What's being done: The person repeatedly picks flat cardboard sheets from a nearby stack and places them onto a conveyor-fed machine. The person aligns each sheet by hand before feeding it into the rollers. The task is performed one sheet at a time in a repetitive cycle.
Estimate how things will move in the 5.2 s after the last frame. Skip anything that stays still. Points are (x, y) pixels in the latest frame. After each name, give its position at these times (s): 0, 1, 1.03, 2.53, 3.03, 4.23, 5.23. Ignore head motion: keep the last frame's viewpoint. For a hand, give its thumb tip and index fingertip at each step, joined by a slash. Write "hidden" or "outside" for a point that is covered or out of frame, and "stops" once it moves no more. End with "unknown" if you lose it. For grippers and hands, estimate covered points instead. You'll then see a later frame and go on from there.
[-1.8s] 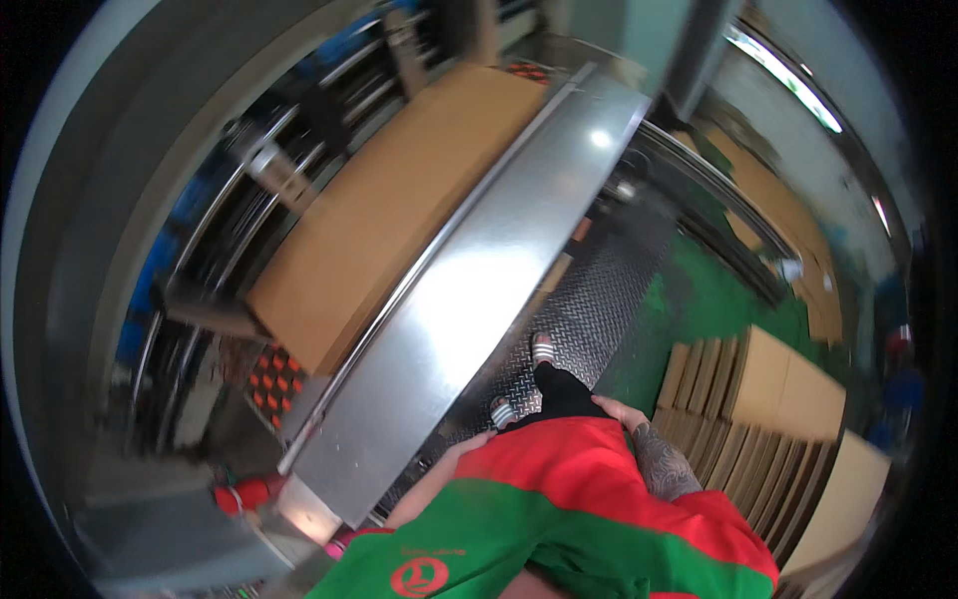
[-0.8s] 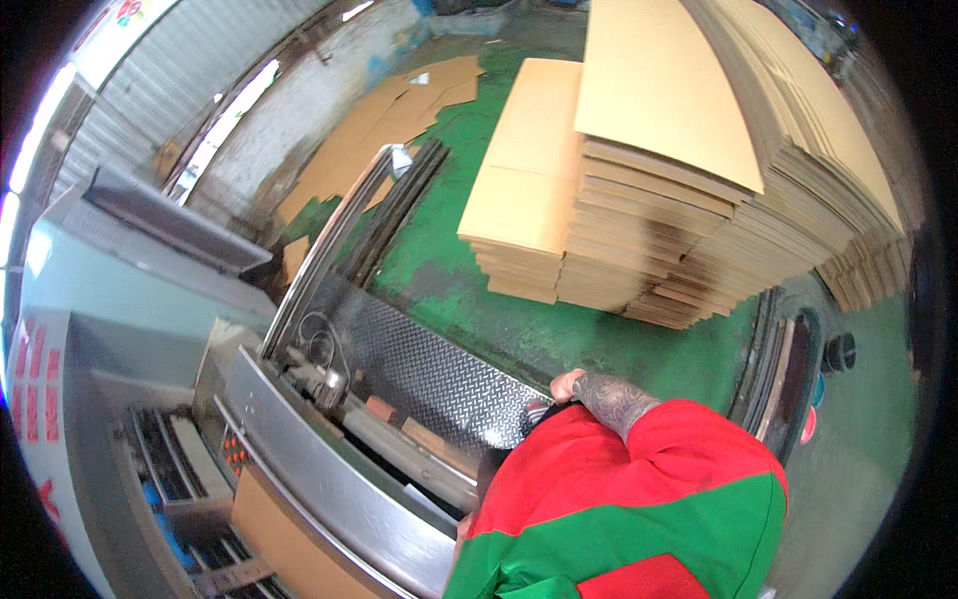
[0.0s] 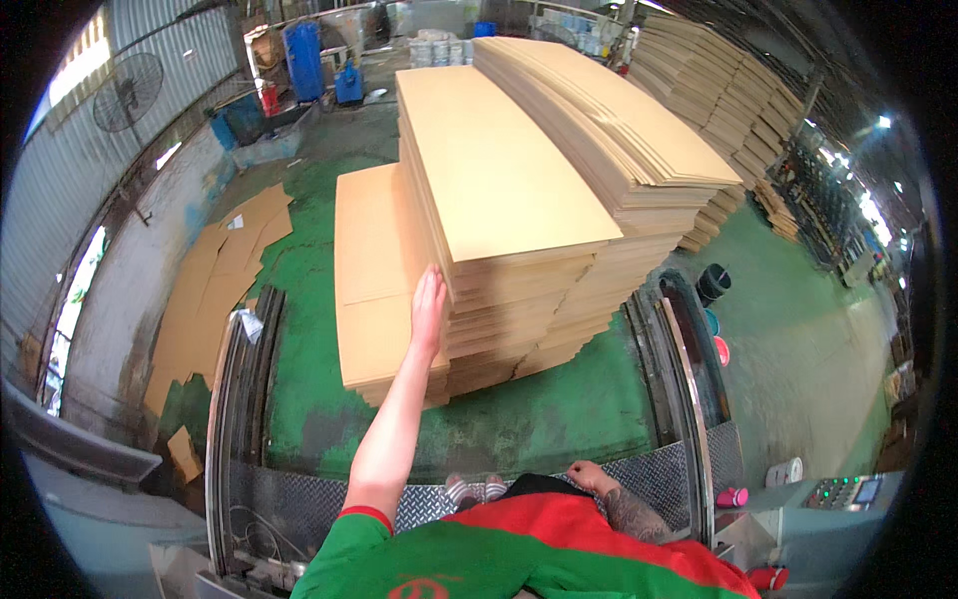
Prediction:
bundle of brown cardboard sheets: (497, 153) (509, 155) (510, 154) (509, 247) (533, 266) (458, 341) (485, 406)
left hand: (425, 279)/(430, 271) (436, 209)/(452, 223) (438, 210)/(453, 223) (407, 432)/(411, 420) (433, 523)/(439, 467) (294, 580)/(297, 554) outside
right hand: (567, 476)/(569, 475) (574, 438)/(578, 428) (568, 424)/(573, 410) (550, 327)/(546, 320) (601, 295)/(580, 315) (573, 368)/(563, 368) (556, 237)/(525, 238)

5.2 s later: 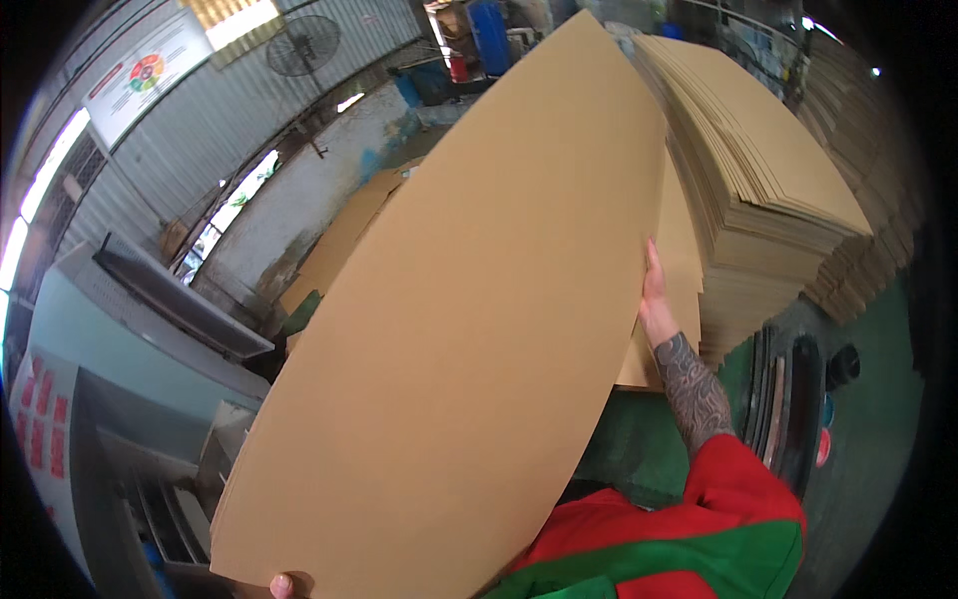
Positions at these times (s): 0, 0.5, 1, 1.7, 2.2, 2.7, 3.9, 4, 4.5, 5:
bundle of brown cardboard sheets: (464, 337) (333, 559) outside outside outside outside outside outside stops
left hand: (260, 560)/(248, 523) outside unknown
right hand: (649, 239)/(623, 234) (506, 331)/(455, 334) (341, 568)/(324, 583) (365, 590)/outside outside outside outside stops

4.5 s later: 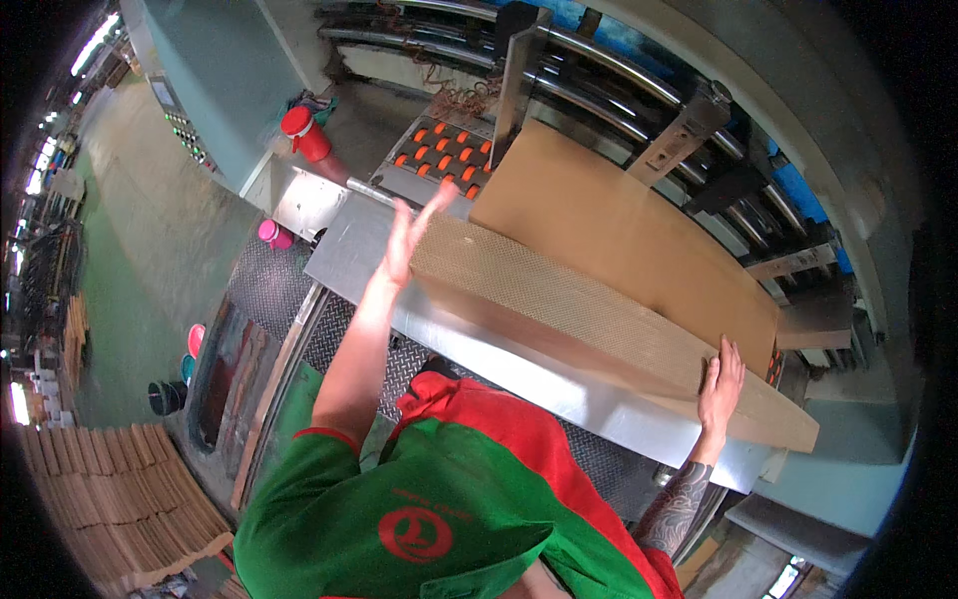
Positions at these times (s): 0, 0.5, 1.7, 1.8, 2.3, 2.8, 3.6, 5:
bundle of brown cardboard sheets: (591, 319) (590, 309) (596, 334) (591, 335) (585, 328) (578, 332) (579, 327) (573, 390)
left hand: (376, 196)/(430, 177) (381, 206)/(435, 186) (373, 224)/(412, 213) (372, 226)/(410, 215) (374, 231)/(408, 215) (371, 236)/(403, 224) (360, 236)/(394, 230) (329, 237)/(364, 223)
right hand: (715, 359)/(725, 339) (718, 355)/(728, 336) (656, 407)/(706, 356) (653, 406)/(702, 354) (659, 414)/(706, 351) (612, 312)/(604, 305) (554, 299)/(557, 303) (644, 350)/(642, 353)

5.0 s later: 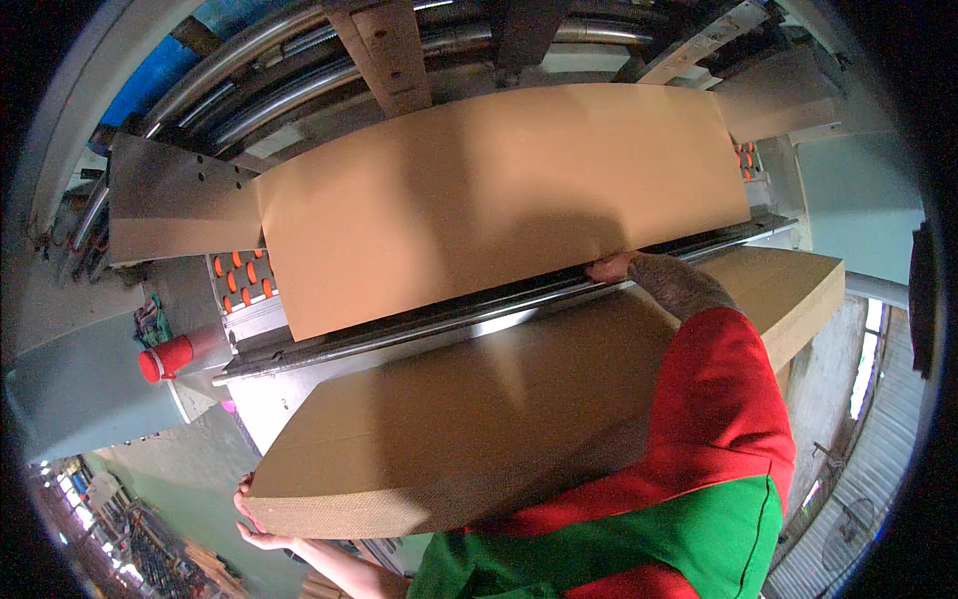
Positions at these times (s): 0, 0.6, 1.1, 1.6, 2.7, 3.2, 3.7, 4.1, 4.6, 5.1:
bundle of brown cardboard sheets: (516, 412) (518, 409) (485, 432) (446, 426) (457, 396) (457, 392) (458, 389) (380, 481) stops
left hand: (237, 523)/(238, 494) (242, 519)/(242, 490) (245, 499)/(245, 468) (227, 491)/(231, 450) (217, 491)/(208, 431) (233, 506)/(218, 449) (235, 511)/(218, 452) (241, 514)/(224, 457) (238, 508)/(222, 446) (229, 502)/(215, 438)
right hand: (579, 271)/(582, 264) (561, 273)/(567, 264) (552, 452)/(553, 396) (538, 428)/(548, 399) (558, 402)/(564, 372) (562, 396)/(568, 368) (563, 394)/(570, 365) stops

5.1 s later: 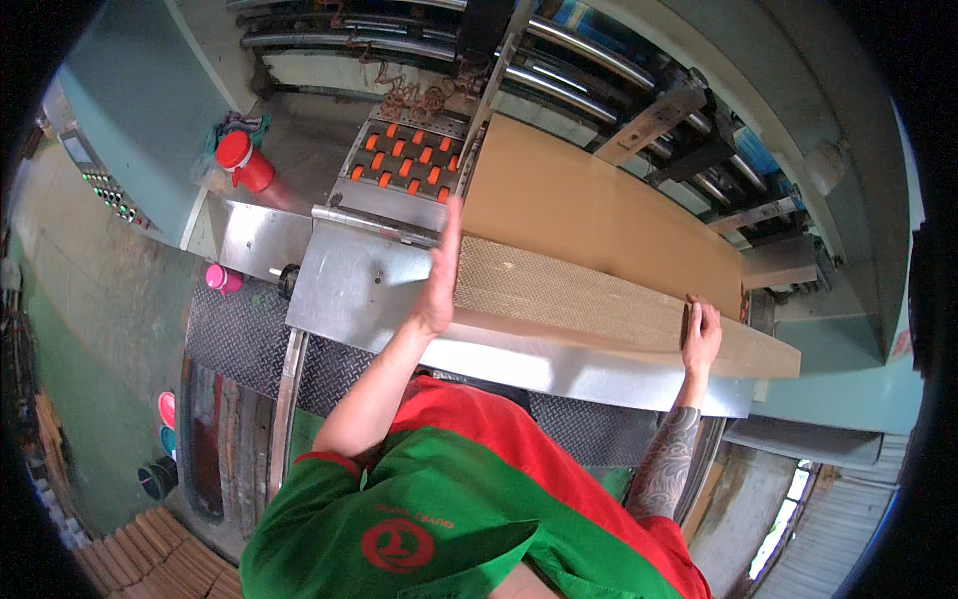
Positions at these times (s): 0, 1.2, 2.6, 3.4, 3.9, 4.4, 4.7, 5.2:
bundle of brown cardboard sheets: (611, 307) (606, 308) (620, 318) (655, 322) (681, 342) (690, 345) (657, 339) (692, 348)
left hand: (426, 252)/(448, 199) (403, 236)/(436, 188) (461, 259)/(467, 233) (435, 231)/(421, 201) (575, 261)/(552, 254) (563, 277)/(543, 272) stops
right hand: (697, 305)/(693, 300) (697, 306)/(693, 300) (689, 301)/(689, 299) (701, 296)/(693, 287) (710, 306)/(712, 282) (740, 330)/(740, 310) (792, 333)/(804, 307) (746, 326)/(747, 304)

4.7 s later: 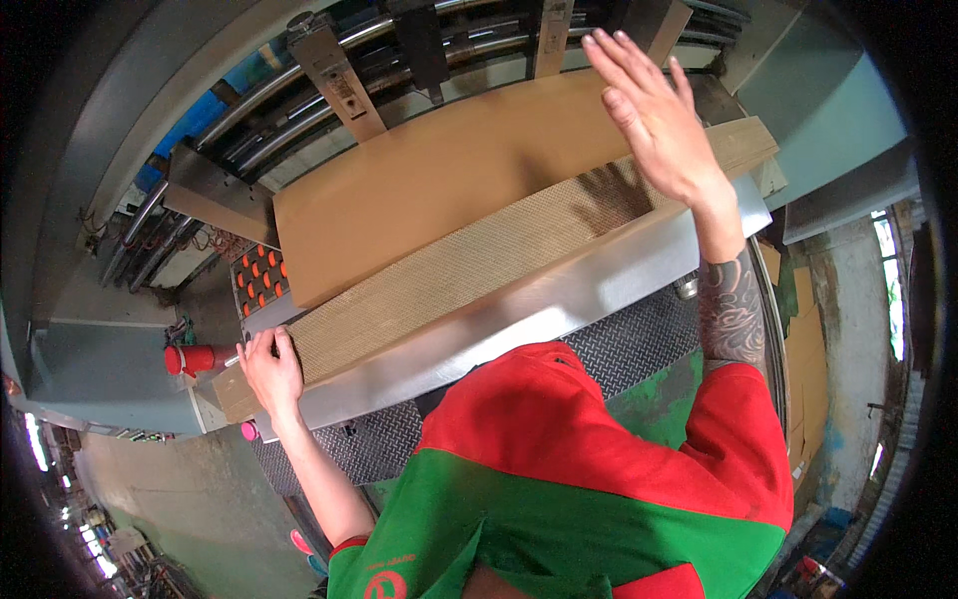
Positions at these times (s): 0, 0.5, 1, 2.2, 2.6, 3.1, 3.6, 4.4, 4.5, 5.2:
bundle of brown cardboard sheets: (486, 267) (491, 262) (492, 259) (478, 264) (462, 270) (460, 272) (455, 274) (441, 283) stops
right hand: (606, 108)/(596, 52) (553, 164)/(547, 133) (504, 198)/(497, 164) (468, 147)/(435, 72) (445, 228)/(430, 188) (396, 266)/(381, 227) (330, 278)/(279, 202) (321, 322)/(299, 267) (337, 318)/(321, 269) (314, 335)/(298, 288)

